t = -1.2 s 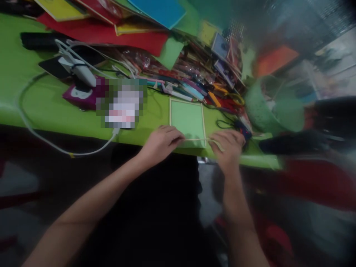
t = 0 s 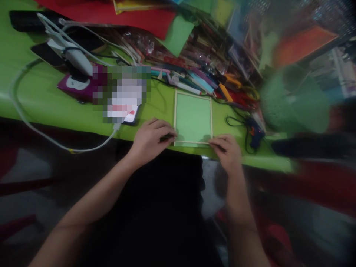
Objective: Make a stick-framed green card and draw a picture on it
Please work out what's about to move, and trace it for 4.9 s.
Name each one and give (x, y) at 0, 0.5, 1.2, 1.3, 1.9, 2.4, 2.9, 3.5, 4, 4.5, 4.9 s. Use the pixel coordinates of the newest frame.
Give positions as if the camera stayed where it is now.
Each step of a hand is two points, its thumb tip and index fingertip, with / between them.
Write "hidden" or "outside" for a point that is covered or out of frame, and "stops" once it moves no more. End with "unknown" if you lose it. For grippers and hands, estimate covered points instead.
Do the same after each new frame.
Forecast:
thin wooden stick: (192, 142) (195, 143) (196, 142) (199, 138) (222, 123) (225, 108) (215, 73) (207, 59) (208, 72) (209, 80) (211, 80)
orange-handled cutters: (227, 88) (227, 88) (227, 88) (227, 88) (227, 88) (227, 88) (227, 88) (237, 78) (212, 98) (213, 100) (219, 99)
left hand: (175, 136)/(176, 136) (175, 139)/(175, 139) (177, 137)/(178, 136) (180, 134)/(183, 131) (218, 123)/(215, 124) (214, 107)/(212, 111) (204, 80)/(201, 86) (197, 70)/(194, 78) (200, 77)/(197, 84) (201, 86)/(199, 89) (203, 86)/(195, 91)
right hand: (211, 144)/(207, 141) (215, 145)/(213, 142) (218, 145)/(216, 146) (222, 144)/(221, 146) (226, 124)/(224, 126) (245, 100)/(239, 96) (225, 93)/(225, 77) (228, 92)/(233, 67) (205, 108)/(207, 84) (210, 110)/(205, 90) (213, 105)/(210, 95)

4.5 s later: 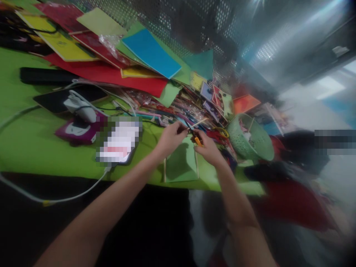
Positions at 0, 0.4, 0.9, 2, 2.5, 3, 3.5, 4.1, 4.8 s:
thin wooden stick: (193, 127) (194, 127) (188, 127) (183, 129) (179, 126) (171, 137) hidden hidden hidden
orange-handled cutters: (196, 139) (200, 138) (206, 125) stops
blue hot glue gun: (229, 158) (229, 158) hidden hidden (256, 174) (212, 179) (198, 183) stops
left hand: (187, 130)/(186, 132) (189, 130)/(183, 134) (186, 129)/(185, 132) (185, 135)/(179, 138) (179, 132)/(176, 135) (170, 147)/(171, 142) stops
right hand: (195, 147)/(190, 132) (197, 143)/(194, 135) (203, 129)/(208, 116) unknown

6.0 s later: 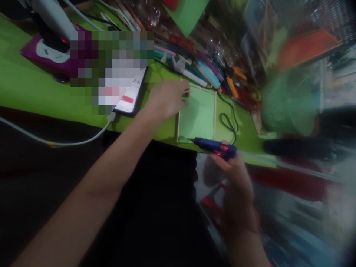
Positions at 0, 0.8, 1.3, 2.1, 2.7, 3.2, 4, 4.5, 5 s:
blue hot glue gun: (217, 148) (222, 149) (225, 151) (221, 149) (223, 151) (230, 152) (227, 151) (229, 152) (230, 152)
right hand: (209, 154)/(216, 155) (213, 154)/(220, 155) (216, 156)/(221, 157) (214, 155)/(220, 154) (215, 155)/(221, 155) (222, 157)/(225, 154) (220, 157)/(222, 156) (221, 157)/(224, 154) (222, 157)/(225, 156)

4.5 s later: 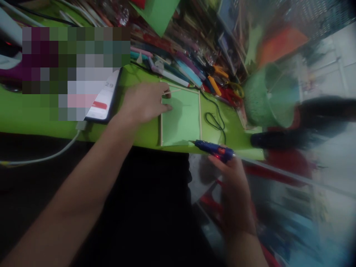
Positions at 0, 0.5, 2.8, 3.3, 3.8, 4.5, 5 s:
thin wooden stick: hidden hidden hidden hidden (167, 92) (174, 85) (200, 120)
blue hot glue gun: (216, 151) (217, 151) (222, 152) (223, 153) (227, 152) (235, 137) (240, 128)
left hand: (170, 107)/(167, 98) (171, 107)/(168, 98) (170, 107)/(166, 100) (170, 106)/(166, 99) (170, 106)/(164, 99) (172, 87)/(172, 87) (191, 117)/(200, 106)
right hand: (208, 156)/(212, 153) (210, 156)/(213, 155) (215, 157)/(218, 158) (216, 157)/(218, 158) (219, 157)/(222, 158) unknown

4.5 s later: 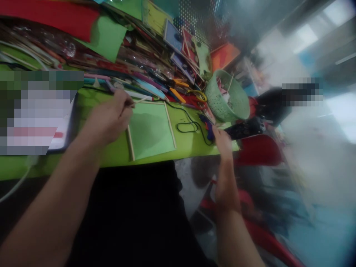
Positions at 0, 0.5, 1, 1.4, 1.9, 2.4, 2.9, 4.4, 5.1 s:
thin wooden stick: (135, 102) (166, 128) (159, 147) (155, 151) (154, 151) (155, 150) (158, 150) (158, 152) (158, 154)
blue hot glue gun: (206, 135) (208, 127) stops
left hand: (133, 105)/(135, 104) (156, 127)/(163, 116) (147, 138)/(151, 131) (127, 144)/(132, 140) (128, 146)/(133, 143) (137, 150)/(137, 144) (137, 149)/(137, 144) (136, 149)/(137, 143) (131, 146)/(140, 138)

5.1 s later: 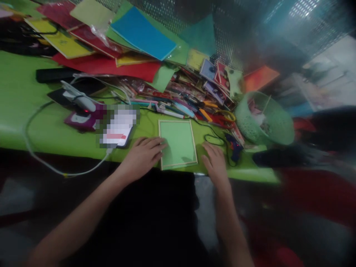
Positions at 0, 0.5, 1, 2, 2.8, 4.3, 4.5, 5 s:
thin wooden stick: (180, 164) (190, 164) (196, 145) (200, 141) stops
dark blue pen-like tool: hidden hidden hidden hidden (175, 109) (226, 132) (219, 132) (212, 128)
left hand: (161, 152)/(169, 147) (163, 165)/(171, 158) (176, 157)/(180, 150) (168, 150)/(172, 143) (172, 156)/(173, 147) (162, 147)/(164, 149) (162, 151)/(167, 149) (164, 154)/(168, 153)
right hand: (202, 155)/(201, 144) (208, 150)/(209, 139) (210, 151)/(209, 140) (212, 143)/(213, 138) (177, 111)/(179, 111) (239, 123)/(233, 130) (227, 128)/(222, 131) (220, 126)/(214, 129)

